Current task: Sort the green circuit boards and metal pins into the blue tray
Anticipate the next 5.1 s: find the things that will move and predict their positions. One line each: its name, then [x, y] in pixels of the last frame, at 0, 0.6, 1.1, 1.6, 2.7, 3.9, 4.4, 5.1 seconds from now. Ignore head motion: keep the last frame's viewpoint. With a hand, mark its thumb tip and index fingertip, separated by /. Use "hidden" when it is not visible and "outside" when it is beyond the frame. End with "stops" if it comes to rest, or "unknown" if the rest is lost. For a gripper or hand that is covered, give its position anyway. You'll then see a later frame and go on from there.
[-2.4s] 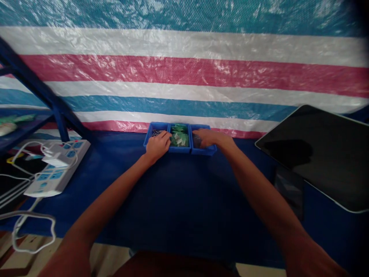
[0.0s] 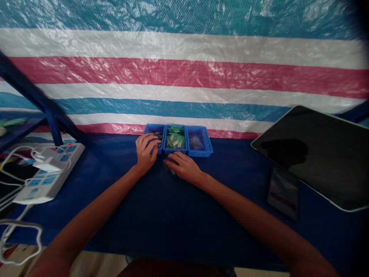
bunch of small clear bags: [171, 167] [172, 176] [175, 171] [175, 171] [175, 171] [177, 171] [174, 175] [174, 175]
small clear bag: hidden hidden hidden hidden [198, 140] [197, 140] [198, 151] hidden
left hand: [156, 145]/[160, 143] [158, 145]/[162, 143] [159, 146]/[163, 144] [160, 146]/[164, 146] [156, 144]/[161, 144] [190, 185]/[194, 175] [172, 168]/[177, 163] [158, 150]/[160, 147]
right hand: [172, 166]/[166, 164] [167, 176]/[165, 162] [194, 140]/[188, 133] [197, 143]/[191, 139] [181, 162]/[173, 157] [199, 136]/[195, 134] [195, 144]/[191, 139] [185, 150]/[179, 145]

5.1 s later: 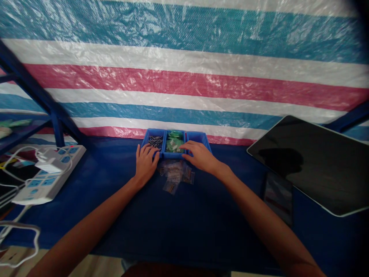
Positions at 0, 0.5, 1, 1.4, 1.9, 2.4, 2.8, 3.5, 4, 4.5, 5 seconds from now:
bunch of green bags: [174, 142] [173, 141] [172, 144] [170, 141] [175, 136] [177, 167] [183, 172] [181, 172] [178, 175] stops
left hand: [158, 154]/[160, 151] [155, 149]/[155, 145] [155, 149]/[155, 147] [155, 149]/[155, 147] [155, 150]/[155, 147] [154, 148]/[154, 144] [176, 179]/[183, 167] [172, 183]/[179, 177] [166, 189]/[175, 174] [152, 158]/[156, 153] [158, 155]/[163, 153]
right hand: [184, 155]/[179, 149] [178, 151]/[171, 135] [175, 153]/[168, 134] [174, 144]/[169, 135] [177, 142]/[172, 127] [182, 177]/[171, 162] [183, 186]/[184, 155] [198, 178]/[190, 164] [190, 178]/[191, 163] [199, 172]/[195, 162] [196, 161]/[195, 150]

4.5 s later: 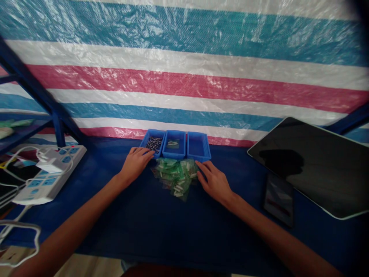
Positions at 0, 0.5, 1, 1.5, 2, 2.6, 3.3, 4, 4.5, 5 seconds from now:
blue plastic bin: [153, 143] [156, 143] [154, 144] [154, 144] [154, 144] [154, 144] [155, 144] [177, 139] [183, 144] [181, 144]
pile of metal pins: [154, 143] [157, 143] [155, 144] [155, 144] [155, 144] [155, 144] [156, 144] [176, 142] [182, 152] [179, 168]
small green bag of parts: [173, 144] [173, 144] [173, 144] [173, 144] [173, 144] [173, 144] [179, 164] hidden hidden hidden
left hand: [153, 158]/[156, 154] [159, 156]/[163, 154] [178, 185]/[185, 169] [173, 193]/[182, 176] [176, 194]/[182, 172] [173, 189]/[179, 168] [146, 147]/[145, 139] [163, 149]/[166, 138] [193, 175]/[174, 146] [191, 172]/[173, 147]
right hand: [199, 173]/[195, 163] [197, 162]/[196, 151] [209, 164]/[210, 156] [202, 180]/[197, 171] [203, 166]/[200, 156] [173, 146]/[173, 143] [185, 167]/[177, 163] [188, 140]/[187, 132] [187, 150]/[197, 130] [183, 155]/[191, 134]

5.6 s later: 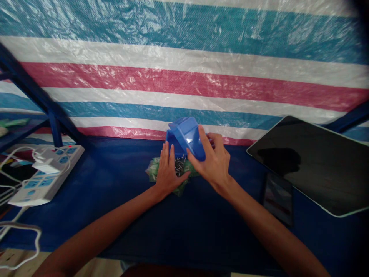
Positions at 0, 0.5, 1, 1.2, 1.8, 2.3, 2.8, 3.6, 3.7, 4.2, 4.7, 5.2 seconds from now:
blue plastic bin: [187, 138] [195, 137] [169, 140] [146, 133] [155, 141] stops
pile of metal pins: [180, 166] [180, 166] [180, 166] [180, 166] [180, 166] [180, 166] [180, 166] [180, 166] [180, 166] [177, 173] stops
left hand: [191, 172]/[173, 146] [186, 166]/[176, 146] [160, 152]/[162, 149] [143, 144]/[144, 142] [150, 152]/[152, 150] [151, 150]/[152, 148] [149, 153]/[152, 152] [151, 154]/[156, 148] [153, 158]/[158, 146] [166, 189]/[171, 167] [166, 187]/[175, 169] [166, 185]/[174, 167]
right hand: [191, 151]/[200, 127] [201, 140]/[211, 123] [188, 132]/[185, 126] [197, 132]/[191, 132] [182, 161]/[176, 158] [154, 179]/[151, 169] [154, 177]/[153, 168] [193, 156]/[191, 153] [195, 160]/[191, 154] [184, 184]/[181, 166] [185, 181]/[180, 168] [188, 179]/[184, 167]

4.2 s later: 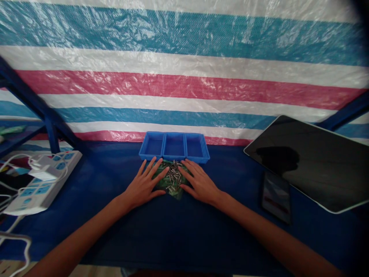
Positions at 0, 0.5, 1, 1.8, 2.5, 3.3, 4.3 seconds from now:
left hand: [165, 192]/[169, 170] [164, 190]/[173, 172] [165, 188]/[172, 170] [162, 183]/[167, 168] [162, 155]/[164, 153] [173, 152]/[167, 144] [169, 150]/[172, 153]
right hand: [182, 187]/[179, 169] [184, 183]/[178, 171] [187, 182]/[182, 170] [189, 182]/[192, 165] [181, 159]/[180, 149] [187, 156]/[181, 146] [184, 156]/[182, 157]

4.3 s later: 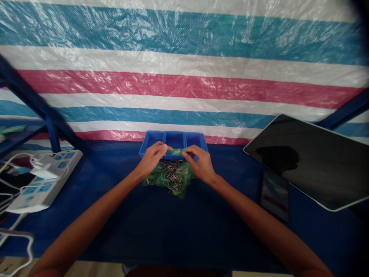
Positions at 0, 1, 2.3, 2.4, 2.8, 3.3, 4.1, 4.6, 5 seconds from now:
left hand: [169, 148]/[172, 152] [176, 158]/[175, 160] [170, 146]/[172, 149] [171, 150]/[170, 149] [171, 151]/[168, 143] [173, 153]/[172, 154] [174, 154]/[174, 153] [171, 149]/[173, 154] [172, 152]/[170, 146]
right hand: [184, 155]/[182, 156] [184, 158]/[183, 151] [183, 155]/[181, 154] [182, 152]/[180, 153] [185, 155]/[178, 146] [184, 155]/[179, 154] [185, 152]/[185, 154] [183, 156]/[181, 155] [184, 157]/[178, 151]

